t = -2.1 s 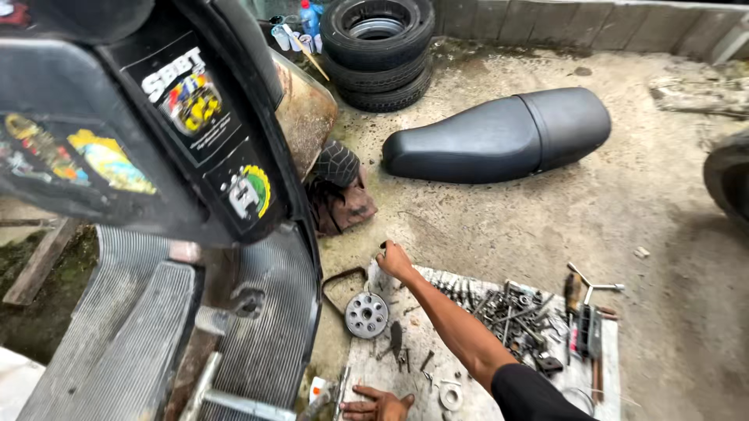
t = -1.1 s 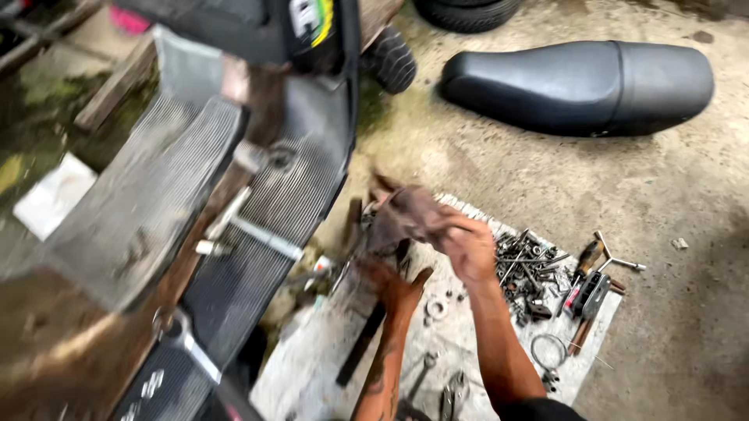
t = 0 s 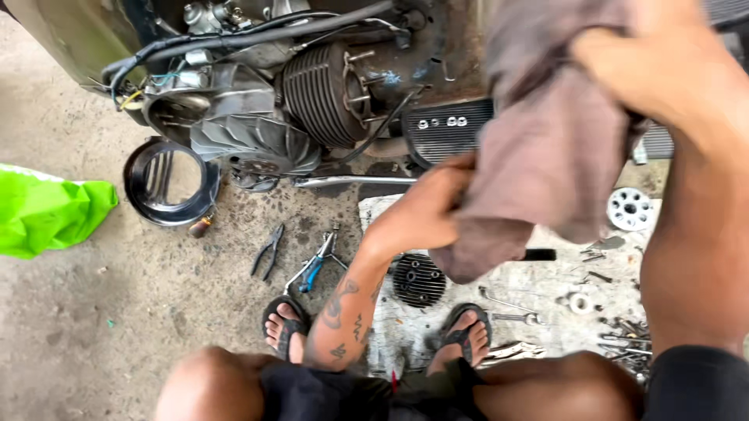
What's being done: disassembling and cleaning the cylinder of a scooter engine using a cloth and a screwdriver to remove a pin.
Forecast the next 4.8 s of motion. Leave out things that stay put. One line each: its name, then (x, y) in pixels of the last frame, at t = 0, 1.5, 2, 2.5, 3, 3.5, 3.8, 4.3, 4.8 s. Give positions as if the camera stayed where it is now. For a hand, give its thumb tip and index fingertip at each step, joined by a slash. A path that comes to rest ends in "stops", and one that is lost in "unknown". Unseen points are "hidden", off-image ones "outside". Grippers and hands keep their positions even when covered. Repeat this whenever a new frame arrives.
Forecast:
dirty pinkish-brown cloth: (548, 146) (387, 167) (407, 160) (376, 159) (379, 166) (385, 168) (390, 171) (370, 185) (375, 175)
left hand: (490, 218)/(486, 201) (386, 184)/(391, 188) (398, 174)/(405, 187) (366, 166)/(373, 170) (380, 170)/(375, 191) (390, 169)/(385, 191) (395, 174)/(382, 199) (350, 182)/(347, 203) (366, 176)/(363, 196)
right hand: (621, 31)/outside (372, 86)/(374, 74) (440, 117)/(442, 100) (377, 96)/(367, 73) (368, 87)/(357, 73) (369, 90)/(363, 73) (374, 117)/(369, 104) (362, 98)/(354, 79) (354, 89)/(354, 82)

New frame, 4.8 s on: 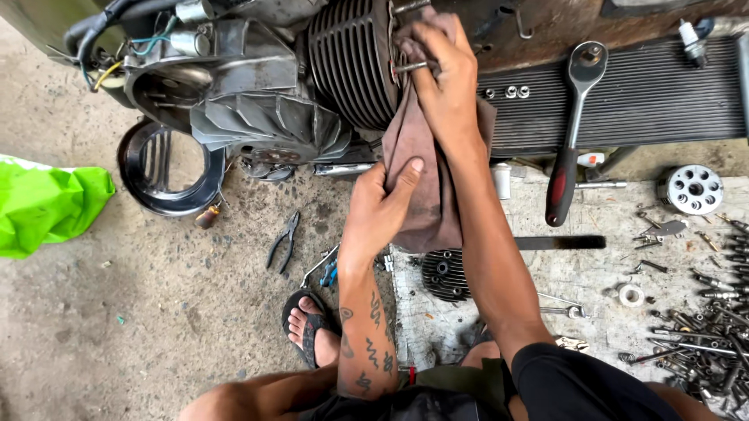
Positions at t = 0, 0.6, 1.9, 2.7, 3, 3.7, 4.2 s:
dirty pinkish-brown cloth: (425, 164) (409, 158) (426, 159) (382, 189) (422, 229) (643, 293) (644, 311)
left hand: (415, 165)/(410, 190) (366, 132)/(360, 160) (392, 144)/(392, 165) (396, 197)/(380, 177) (435, 201)/(422, 176) (720, 312)/(725, 272) (662, 297)/(653, 279)
right hand: (404, 51)/(404, 41) (406, 50)/(400, 38) (427, 72)/(428, 62) (428, 203)/(413, 177) (431, 218)/(430, 220) (640, 314)/(629, 313) (580, 342)/(570, 335)

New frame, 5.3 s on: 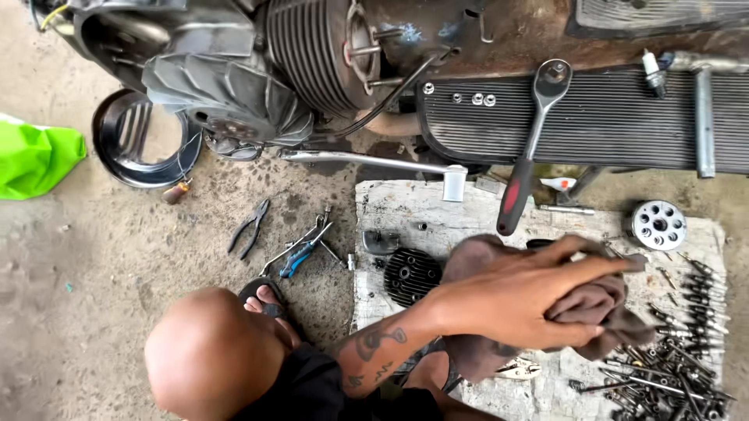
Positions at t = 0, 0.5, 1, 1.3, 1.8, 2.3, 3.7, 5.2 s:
dirty pinkish-brown cloth: (562, 310) (344, 281) (269, 292) (248, 236) (281, 200) (272, 201) (270, 196) (277, 193)
wooden-handled flathead screwdriver: hidden hidden (272, 245) (291, 197) (381, 144) (344, 154) (352, 142) (358, 139)
left hand: (586, 328)/(615, 271) (361, 274)/(373, 234) (252, 228)/(265, 220) (212, 168)/(234, 168) (256, 154)/(234, 92) (251, 126)/(232, 83) stops
right hand: outside/(559, 411) (298, 201)/(324, 183) (282, 236)/(261, 224) (323, 188)/(297, 202) (377, 187)/(382, 141) (363, 176)/(347, 143) (369, 159)/(340, 130) (375, 149)/(344, 127)

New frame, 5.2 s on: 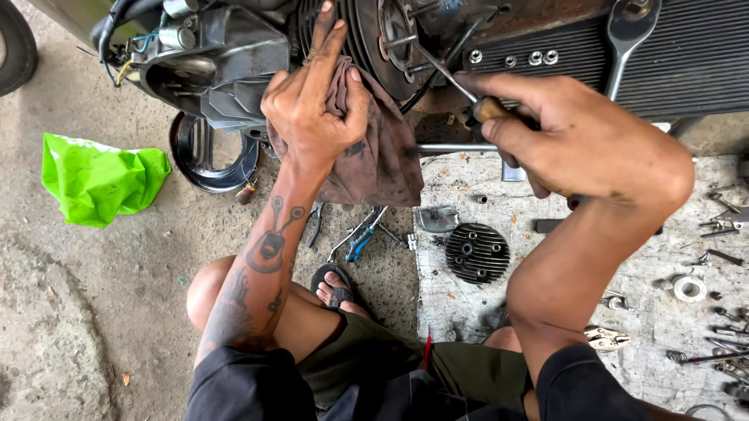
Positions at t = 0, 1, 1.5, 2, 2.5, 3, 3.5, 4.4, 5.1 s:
dirty pinkish-brown cloth: (370, 152) (370, 147) (374, 145) (373, 143) (372, 142) (366, 145) (377, 112) (406, 42) (397, 37)
wooden-handled flathead screwdriver: (477, 103) (465, 124) (455, 118) (456, 111) (459, 97) (439, 107) (426, 120) (438, 81) (420, 65)
left hand: (357, 61)/(349, 14) (357, 64)/(348, 15) (355, 62)/(348, 14) (354, 62)/(345, 13) (354, 61)/(346, 12) (352, 62)/(342, 15) (380, 38)/outside (406, 19)/outside (402, 18)/outside
right hand: (498, 120)/(461, 84) (461, 158)/(455, 112) (459, 116)/(439, 62) (459, 129)/(439, 84) (460, 120)/(443, 80) (439, 85)/(428, 78) (413, 85)/(406, 22) (425, 72)/(402, 19) (409, 59)/(406, 16)

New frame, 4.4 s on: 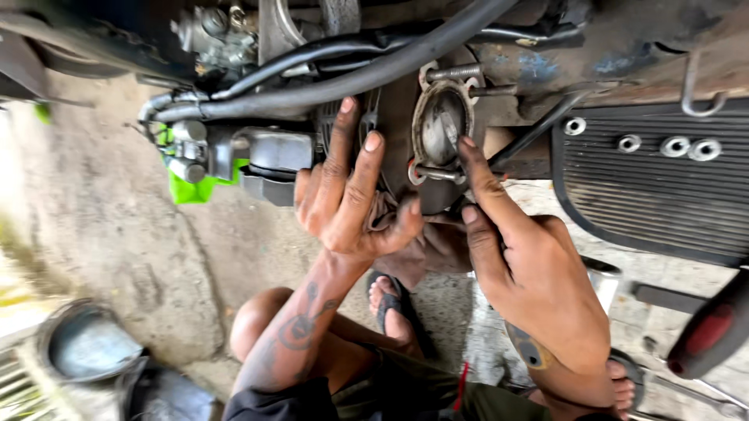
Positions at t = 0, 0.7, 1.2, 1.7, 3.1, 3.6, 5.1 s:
dirty pinkish-brown cloth: (421, 243) (411, 232) (412, 230) (424, 222) (413, 288) (376, 327) (367, 318)
wooden-handled flathead screwdriver: (486, 228) (467, 198) (483, 192) (471, 212) (509, 256) (470, 251) (559, 268)
left hand: (431, 200)/(396, 118) (426, 194)/(390, 121) (426, 191)/(391, 121) (426, 191)/(388, 121) (403, 213)/(374, 142) (385, 232)/(348, 182) (387, 216)/(340, 180)
right hand: (473, 206)/(449, 138) (453, 187)/(459, 125) (457, 187)/(474, 110) (449, 208)/(422, 148) (513, 243)/(474, 180) (473, 195)/(467, 116) (480, 170)/(455, 144)

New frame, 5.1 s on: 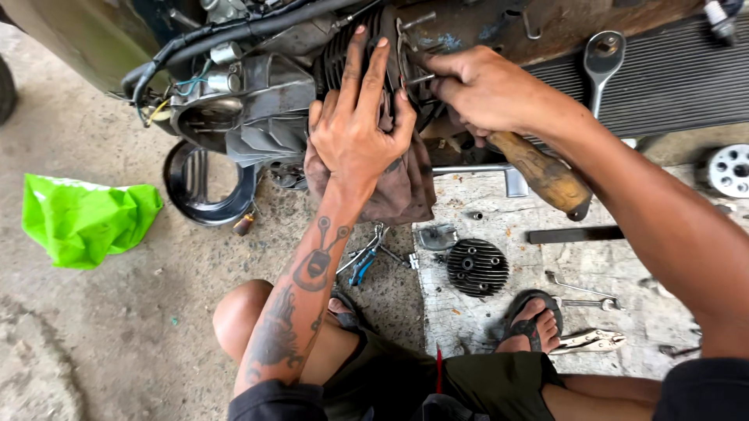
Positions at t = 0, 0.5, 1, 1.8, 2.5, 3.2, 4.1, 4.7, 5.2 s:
dirty pinkish-brown cloth: (392, 181) (397, 192) (403, 186) (399, 187) (402, 188) (398, 188) (400, 189) (402, 195) (405, 189)
wooden-handled flathead screwdriver: (497, 138) (499, 137) (496, 139) (489, 139) (492, 142) (492, 143) (477, 149) (475, 143) (479, 150)

